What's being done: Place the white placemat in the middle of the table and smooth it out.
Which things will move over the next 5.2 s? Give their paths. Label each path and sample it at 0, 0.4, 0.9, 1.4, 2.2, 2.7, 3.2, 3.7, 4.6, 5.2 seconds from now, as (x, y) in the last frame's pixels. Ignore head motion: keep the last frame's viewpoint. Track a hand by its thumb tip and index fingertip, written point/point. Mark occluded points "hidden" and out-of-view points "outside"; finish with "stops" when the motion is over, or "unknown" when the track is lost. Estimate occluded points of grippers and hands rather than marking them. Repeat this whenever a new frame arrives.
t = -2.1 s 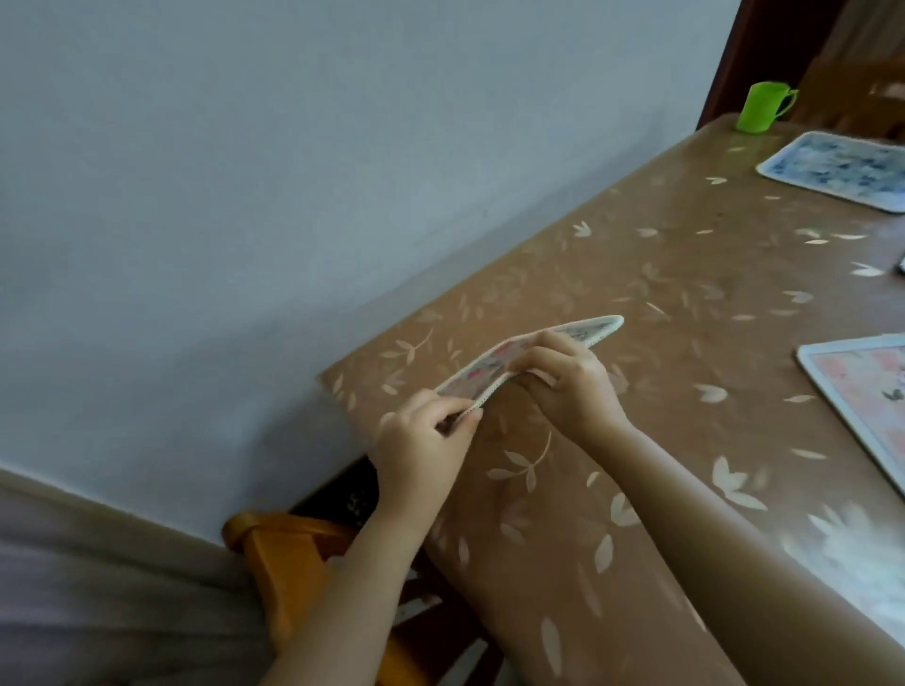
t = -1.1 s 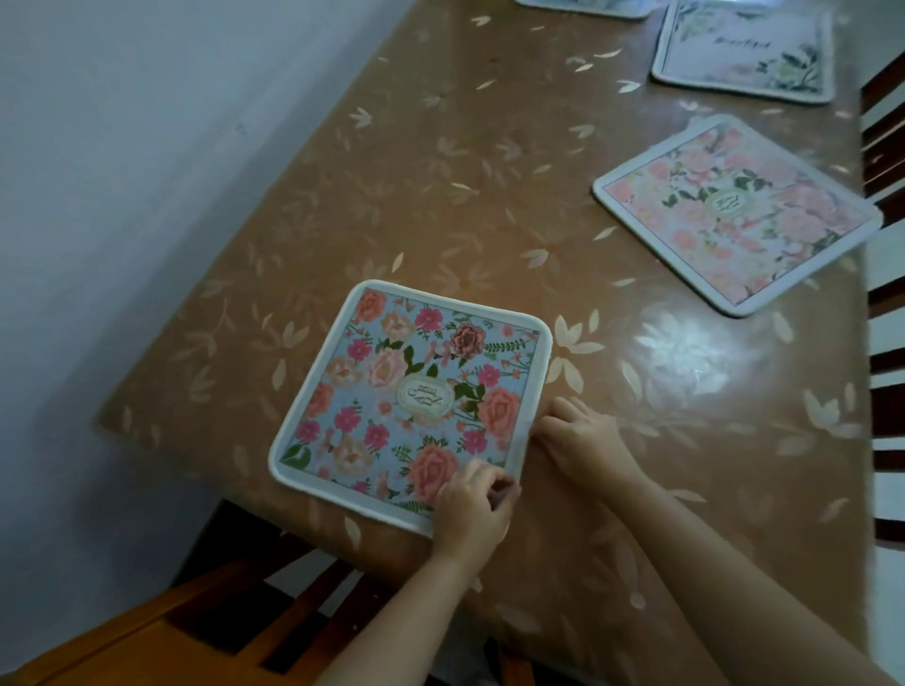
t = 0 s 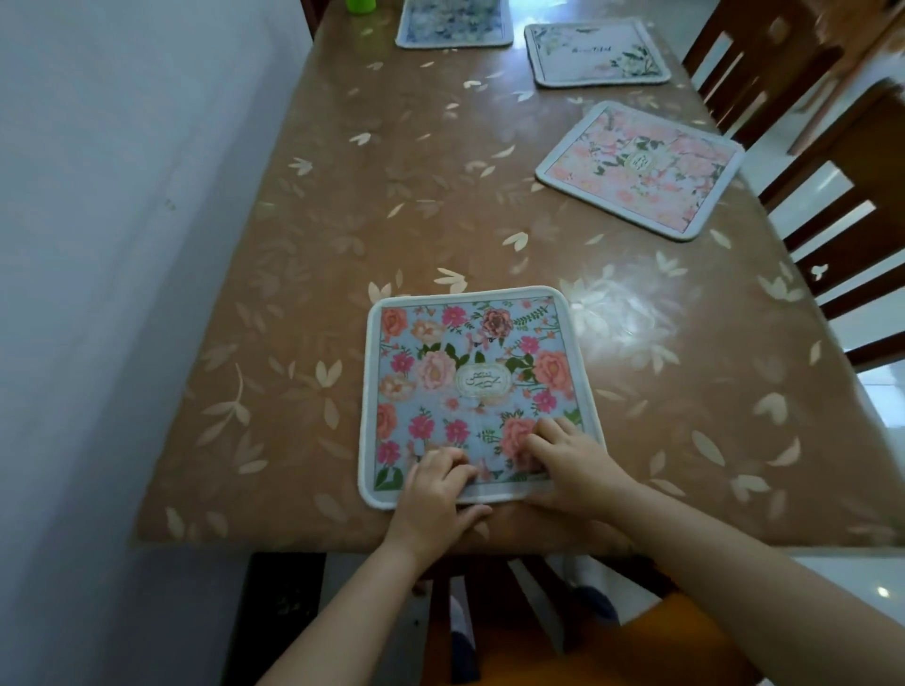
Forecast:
light blue placemat with pink roses and white border: (477, 385) (468, 390) (450, 375) (394, 373) (370, 384) (372, 386) (462, 388) (442, 395) (434, 407) (431, 405)
left hand: (485, 509)/(469, 473) (480, 508)/(468, 479) (436, 459)/(431, 459) (387, 463)/(387, 453) (377, 501)/(374, 467) (357, 487)/(361, 480) (415, 488)/(419, 485) (384, 501)/(387, 498) (385, 513)/(384, 512) (384, 512)/(385, 510)
right hand: (525, 494)/(524, 446) (515, 492)/(528, 464) (518, 469)/(517, 467) (402, 460)/(403, 456) (435, 452)/(440, 449) (464, 453)/(460, 450) (529, 478)/(526, 473) (515, 491)/(513, 490) (504, 500)/(506, 499) (502, 497)/(504, 495)

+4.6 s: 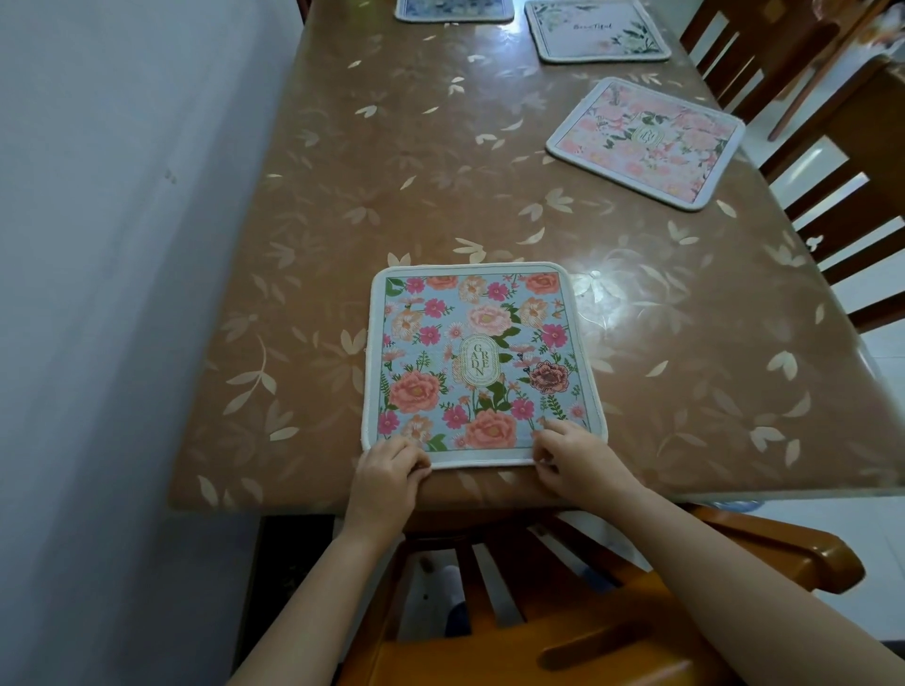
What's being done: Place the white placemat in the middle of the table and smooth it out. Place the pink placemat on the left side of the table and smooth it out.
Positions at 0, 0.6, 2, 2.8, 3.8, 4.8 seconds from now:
left hand: (422, 473)/(423, 471) (421, 472)/(424, 469) outside outside outside (841, 102)/(828, 88)
right hand: (539, 455)/(541, 455) (537, 453)/(538, 451) outside outside outside (898, 51)/(884, 32)

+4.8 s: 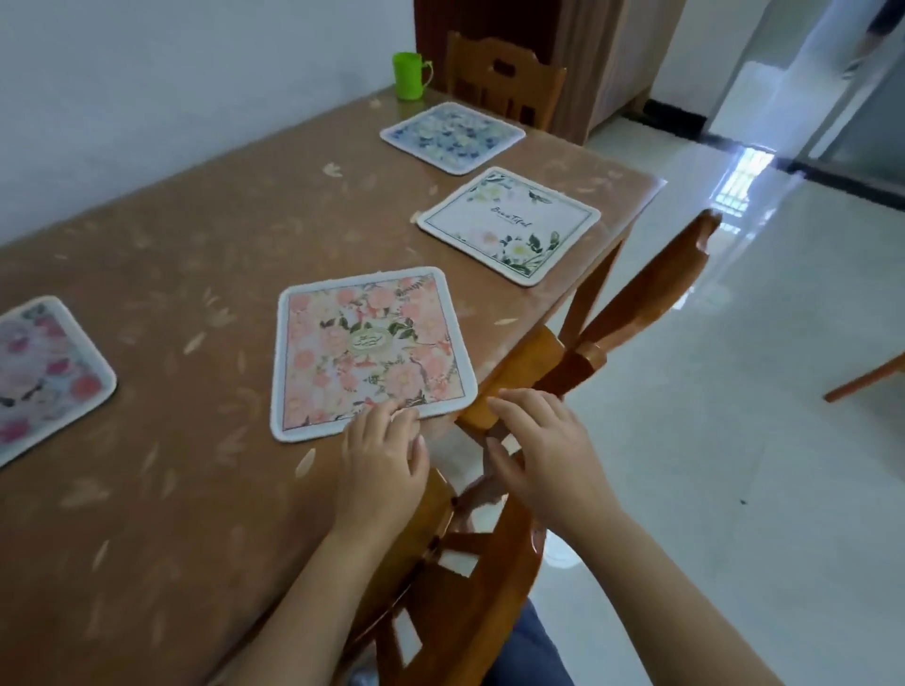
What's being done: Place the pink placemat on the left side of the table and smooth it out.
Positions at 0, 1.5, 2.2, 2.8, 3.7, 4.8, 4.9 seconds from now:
pink floral placemat: (371, 345) (371, 341) (334, 370) (325, 382) (287, 404) stops
left hand: (415, 446)/(409, 417) (453, 392)/(453, 385) (318, 479)/(318, 464) (347, 475)/(344, 466) (306, 528)/(302, 521) (331, 498)/(296, 484) (339, 482)/(295, 463)
right hand: (488, 438)/(485, 401) (468, 397)/(453, 378) (411, 413)/(403, 406) (380, 434)/(377, 428) (397, 423)/(392, 415) (403, 422)/(393, 405) (393, 423)/(377, 397)

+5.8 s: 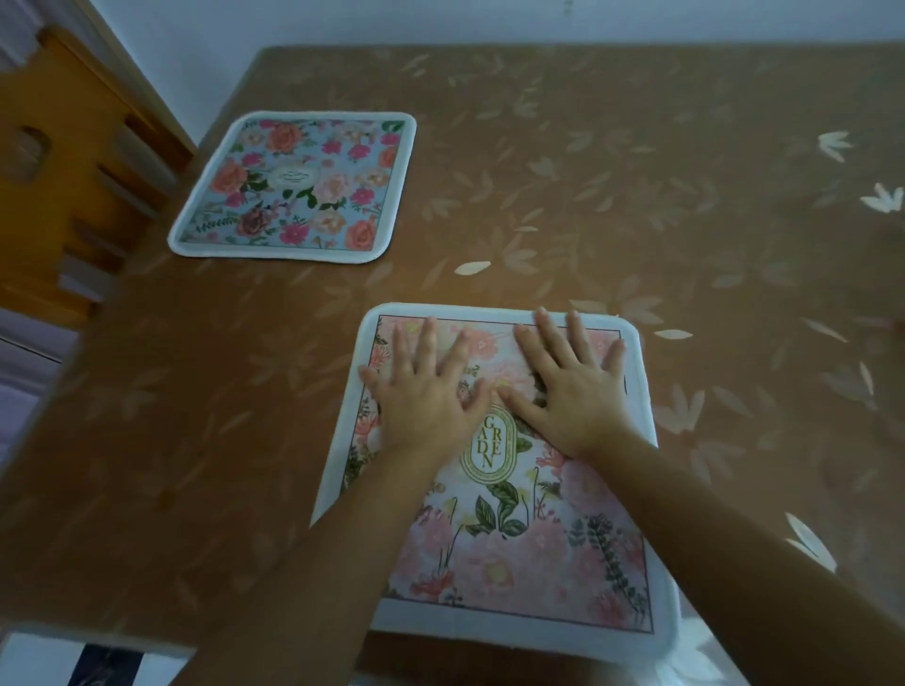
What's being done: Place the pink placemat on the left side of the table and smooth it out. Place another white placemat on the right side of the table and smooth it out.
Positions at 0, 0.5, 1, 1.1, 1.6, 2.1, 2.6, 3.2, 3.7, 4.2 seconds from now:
left hand: (484, 377)/(461, 327) (478, 478)/(447, 414) (471, 628)/(444, 550) (472, 674)/(442, 590) outside unknown
right hand: (502, 384)/(524, 320) (526, 499)/(568, 426) (534, 655)/(564, 564) outside/(587, 611) outside unknown

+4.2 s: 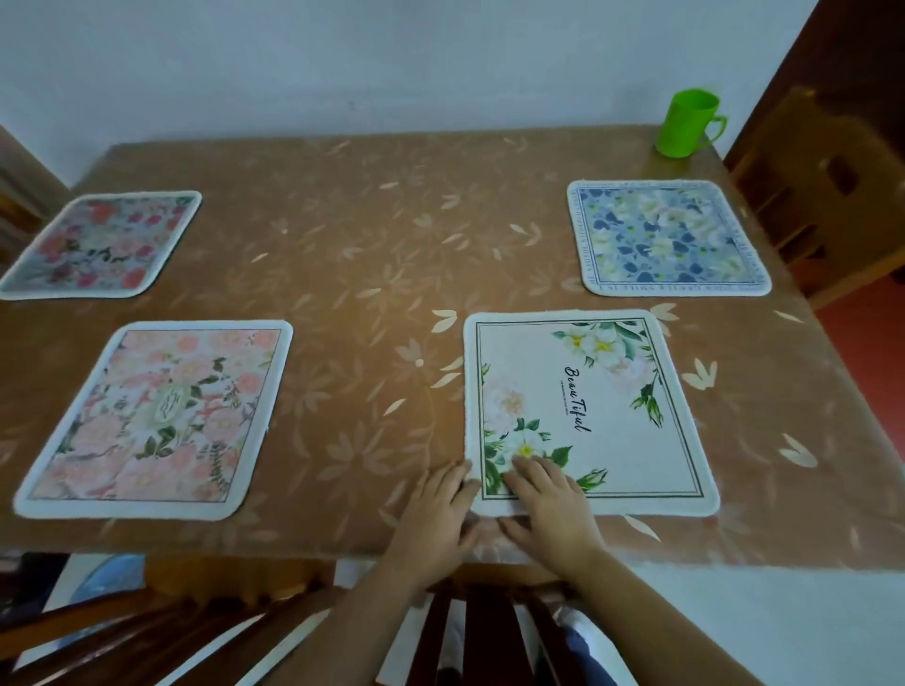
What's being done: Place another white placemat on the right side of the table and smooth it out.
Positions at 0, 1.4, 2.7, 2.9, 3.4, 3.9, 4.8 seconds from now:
white placemat with "Beautiful" lettering: (578, 402) (474, 384) (511, 391) (512, 391) (511, 392) (509, 392) (480, 402)
left hand: (481, 512)/(481, 472) (427, 493)/(420, 498) (511, 483)/(514, 475) (473, 479)/(481, 474) (458, 485)/(460, 489) (467, 477)/(471, 476) (435, 507)/(435, 503)
right hand: (498, 518)/(503, 471) (469, 479)/(469, 484) (549, 493)/(543, 487) (550, 500)/(548, 493) (549, 508)/(545, 502) (557, 504)/(551, 498) (559, 522)/(558, 512)

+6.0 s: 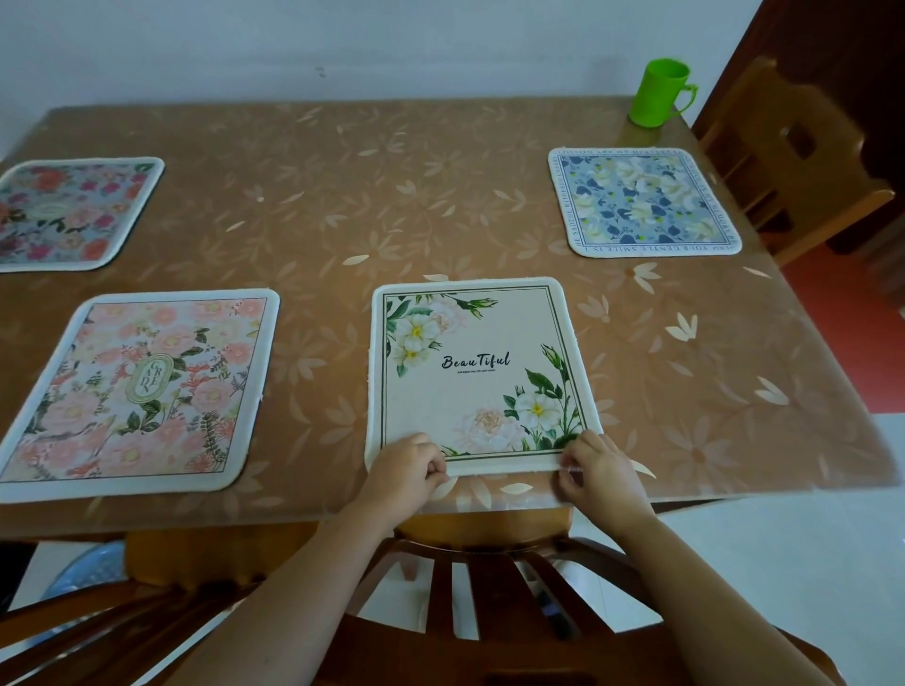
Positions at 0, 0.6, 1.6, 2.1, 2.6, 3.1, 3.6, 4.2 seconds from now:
left hand: (446, 470)/(442, 469) (442, 470)/(442, 470) (446, 469)/(443, 461) (444, 478)/(411, 403) (453, 467)/(424, 405) (466, 387)/(457, 343) (451, 311)/(437, 278) (458, 394)/(449, 350)
right hand: (564, 474)/(566, 467) (560, 477)/(565, 468) (561, 478)/(565, 469) (560, 476)/(572, 431) (533, 469)/(540, 415) (474, 402)/(470, 351) (488, 315)/(500, 281) (520, 397)/(537, 353)

